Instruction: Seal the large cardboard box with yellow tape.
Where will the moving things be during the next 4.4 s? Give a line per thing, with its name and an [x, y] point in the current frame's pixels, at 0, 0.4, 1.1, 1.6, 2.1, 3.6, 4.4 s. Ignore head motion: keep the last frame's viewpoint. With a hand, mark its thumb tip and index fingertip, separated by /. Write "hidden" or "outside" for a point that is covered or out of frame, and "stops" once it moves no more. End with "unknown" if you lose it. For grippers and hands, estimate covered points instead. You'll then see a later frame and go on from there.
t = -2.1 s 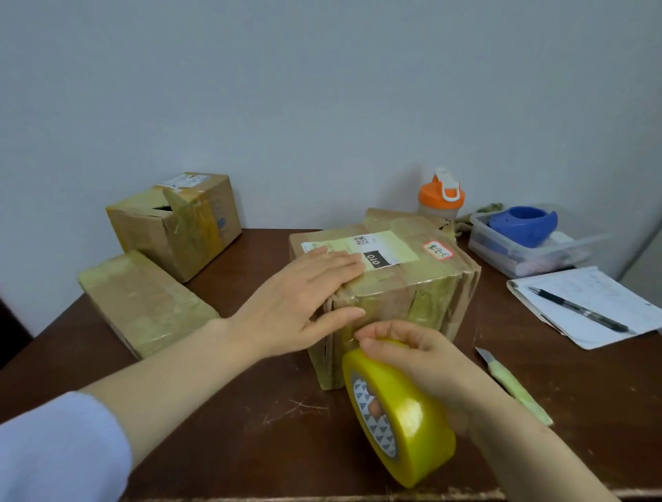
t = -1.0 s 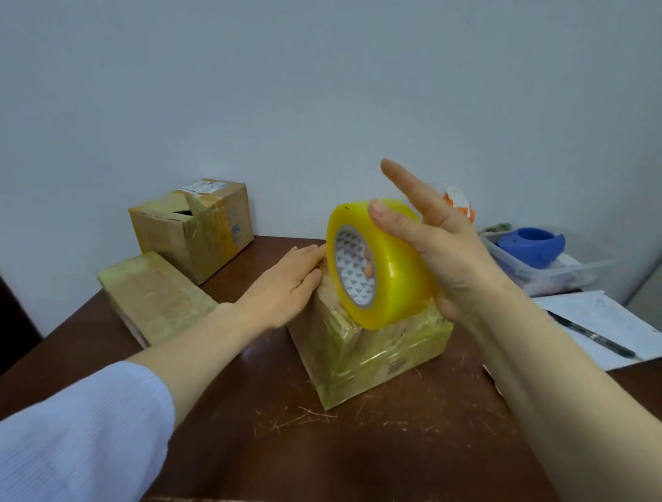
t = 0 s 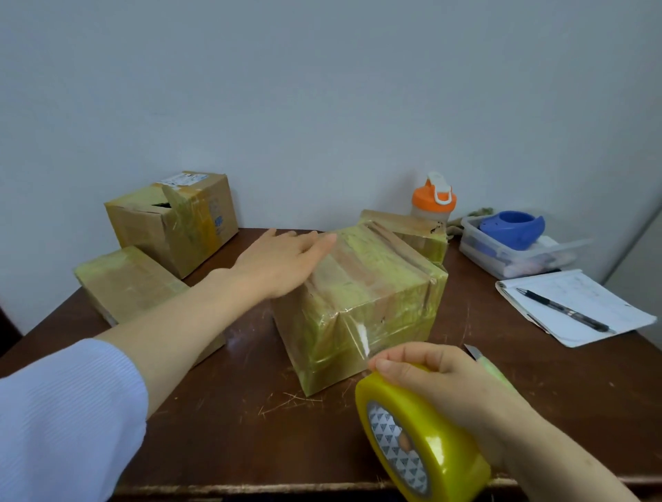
large taped cardboard box: [358, 303] [364, 300] [364, 298] [356, 278] [345, 296] [373, 291] [362, 289]
yellow tape roll: [421, 440] [411, 433] [396, 410] [366, 370] [436, 281] [394, 406] [344, 372]
left hand: [336, 235]/[325, 227] [390, 281]/[346, 245] [387, 306]/[354, 256] [354, 292]/[339, 241] [363, 232]/[335, 251] [409, 290]/[354, 230] [352, 291]/[340, 228]
right hand: [372, 366]/[367, 374] [361, 359]/[356, 361] [351, 342]/[350, 346] [342, 335]/[345, 285] [426, 246]/[401, 164] [360, 327]/[355, 331] [470, 373]/[487, 348]

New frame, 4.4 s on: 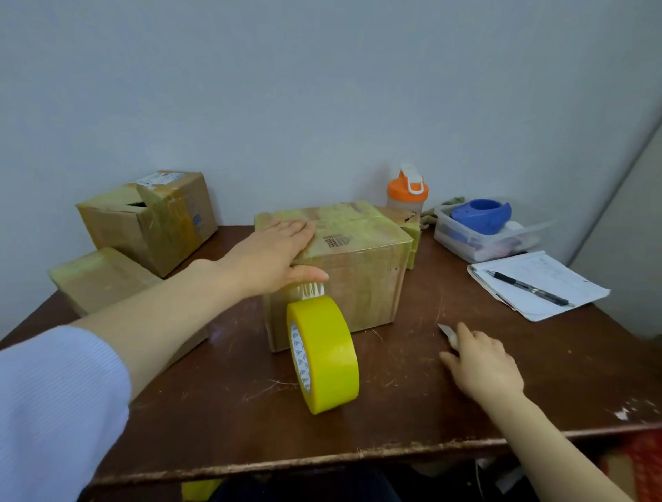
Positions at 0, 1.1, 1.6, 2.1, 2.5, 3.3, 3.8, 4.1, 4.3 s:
yellow tape roll: [323, 354] [293, 356] [297, 363] [292, 365] [290, 361] [290, 360] [291, 360] [289, 377] [284, 370]
utility knife with pale green handle: [455, 342] [320, 237] [302, 244] [330, 258] [318, 281] [387, 354] stops
left hand: [326, 276]/[315, 219] [303, 292]/[305, 316] [300, 294]/[299, 305] [289, 298]/[294, 305] [288, 294]/[295, 301] [290, 291]/[293, 300] [288, 291]/[292, 299] [292, 304]/[290, 310] [287, 297]/[289, 303]
right hand: [442, 350]/[459, 326] [311, 243]/[300, 223] [310, 249]/[290, 217] [319, 267]/[315, 257] [303, 278]/[310, 270] [337, 257]/[361, 287] [278, 261]/[268, 227] [267, 278]/[269, 227] [267, 277]/[268, 225]

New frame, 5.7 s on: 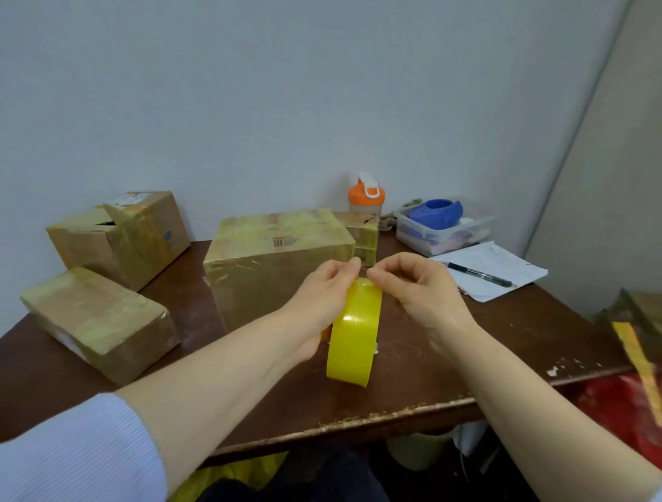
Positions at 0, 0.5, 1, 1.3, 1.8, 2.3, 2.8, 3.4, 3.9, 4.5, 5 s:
large taped cardboard box: [279, 269] [279, 269] [279, 269] [279, 269] [279, 269] [279, 269] [279, 269] [282, 266] [260, 279] [263, 268] [263, 268]
yellow tape roll: [354, 331] [406, 317] [426, 312] [427, 310] [438, 309] [448, 313] [422, 302] stops
left hand: [361, 257]/[363, 272] [397, 258]/[404, 269] [408, 276]/[403, 261] [418, 264]/[417, 269] [412, 264]/[413, 270] [381, 253]/[379, 236] [265, 239]/[254, 226] [253, 230]/[235, 229] [214, 285]/[216, 254] [265, 237]/[247, 219] [274, 225]/[246, 233]
right hand: [366, 270]/[368, 275] [412, 273]/[409, 257] [419, 258]/[419, 262] [424, 260]/[422, 263] [416, 320]/[416, 290] [434, 334]/[421, 307] [286, 231]/[286, 220] [292, 229]/[310, 221] [297, 286]/[303, 242] [229, 300]/[228, 276] [226, 298]/[228, 282]

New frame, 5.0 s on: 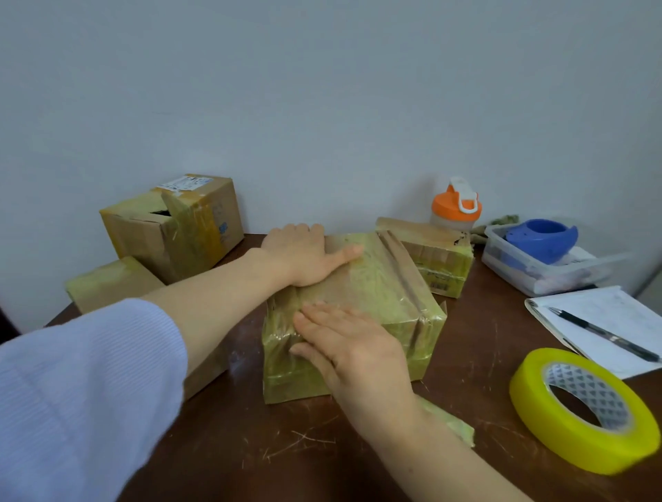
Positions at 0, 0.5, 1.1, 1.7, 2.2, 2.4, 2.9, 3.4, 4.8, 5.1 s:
large taped cardboard box: [354, 314] [354, 314] [354, 314] [333, 338] [343, 321] [340, 281] [330, 313] [331, 303] [321, 257] [298, 240]
left hand: [354, 242]/[314, 242] [380, 250]/[375, 225] [354, 257]/[328, 228] [354, 326]/[339, 277] [294, 286]/[282, 276] [286, 289]/[230, 206] [324, 248]/[316, 224] [321, 231]/[291, 225] [259, 273]/[214, 221] [243, 273]/[210, 224]
right hand: [296, 345]/[300, 320] [355, 291]/[364, 264] [357, 299]/[370, 295] [367, 291]/[356, 278] [378, 274]/[390, 277] [384, 290]/[411, 243] [346, 257]/[344, 237] [351, 229]/[360, 249] [380, 275]/[395, 256] [356, 274]/[373, 242]

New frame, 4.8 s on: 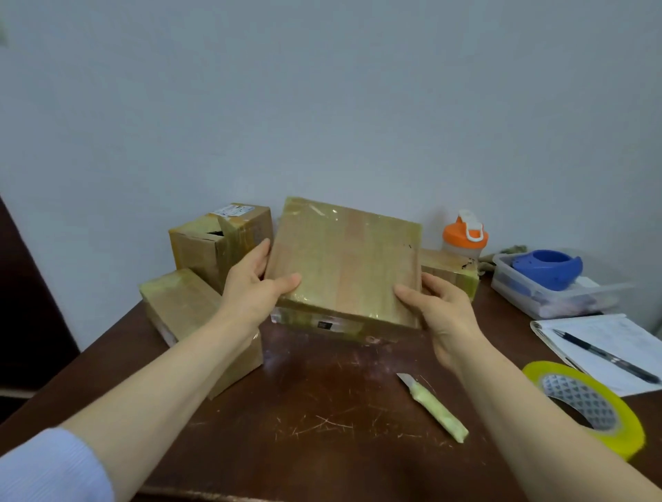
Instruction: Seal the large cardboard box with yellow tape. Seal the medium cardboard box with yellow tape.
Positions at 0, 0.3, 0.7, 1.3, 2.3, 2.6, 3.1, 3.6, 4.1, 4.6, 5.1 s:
large taped cardboard box: [346, 269] [329, 258] [308, 265] [324, 249] [329, 244] stops
medium cardboard box with torn flap and white label: [220, 242] [220, 242] [220, 242] [220, 242] [212, 182] [306, 228] [332, 343] [341, 338] [338, 336] stops
left hand: [298, 280]/[265, 240] [284, 282]/[260, 243] [274, 281]/[242, 256] [238, 252]/[174, 216] [215, 221]/[117, 154] [285, 266]/[206, 176] [339, 365]/[266, 282] [338, 305]/[299, 271] [322, 308]/[290, 273] [309, 288]/[285, 264] [298, 295]/[286, 272]
right hand: [394, 287]/[407, 273] [374, 287]/[389, 262] [351, 278]/[367, 257] [283, 266]/[309, 233] [306, 243]/[322, 216] [409, 226]/[422, 220] [396, 296]/[405, 283] [349, 311]/[341, 308] [333, 338]/[329, 320] [338, 333]/[329, 317] [324, 342]/[318, 316]

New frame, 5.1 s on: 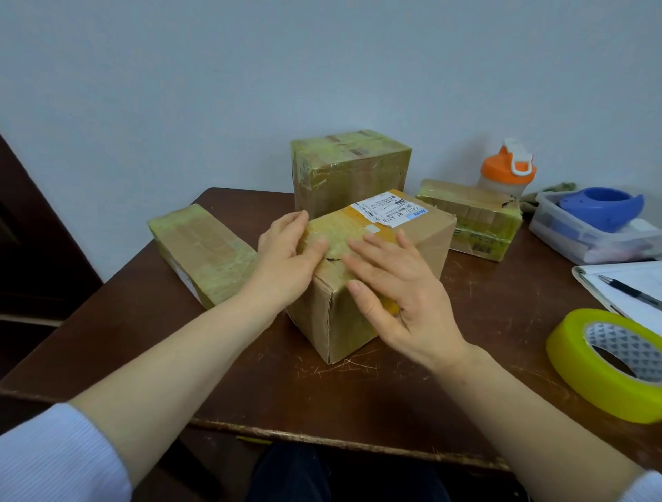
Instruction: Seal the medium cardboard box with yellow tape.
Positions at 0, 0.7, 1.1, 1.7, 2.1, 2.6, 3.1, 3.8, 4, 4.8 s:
yellow tape roll: [614, 363] [614, 363] [614, 363] [632, 361] [566, 296] [572, 311] [585, 294] [586, 292] [570, 276] [531, 261]
medium cardboard box with torn flap and white label: [365, 271] [370, 274] [375, 275] [438, 270] [421, 273] stops
left hand: [319, 231]/[305, 205] [396, 272]/[369, 201] [388, 281]/[386, 229] [476, 272]/[462, 226] [507, 267]/[512, 192] [573, 272]/[583, 239] [541, 184]/[564, 192] [374, 186]/[376, 190] [368, 194]/[369, 199] [367, 210]/[369, 213]
right hand: [351, 282]/[344, 253] [411, 273]/[410, 232] [477, 296]/[497, 257] [555, 355]/[593, 374] [538, 308]/[546, 306] [526, 293]/[532, 301] [604, 272]/[550, 276] [601, 242]/[570, 240] [594, 213]/[540, 200] [502, 185]/[504, 188]

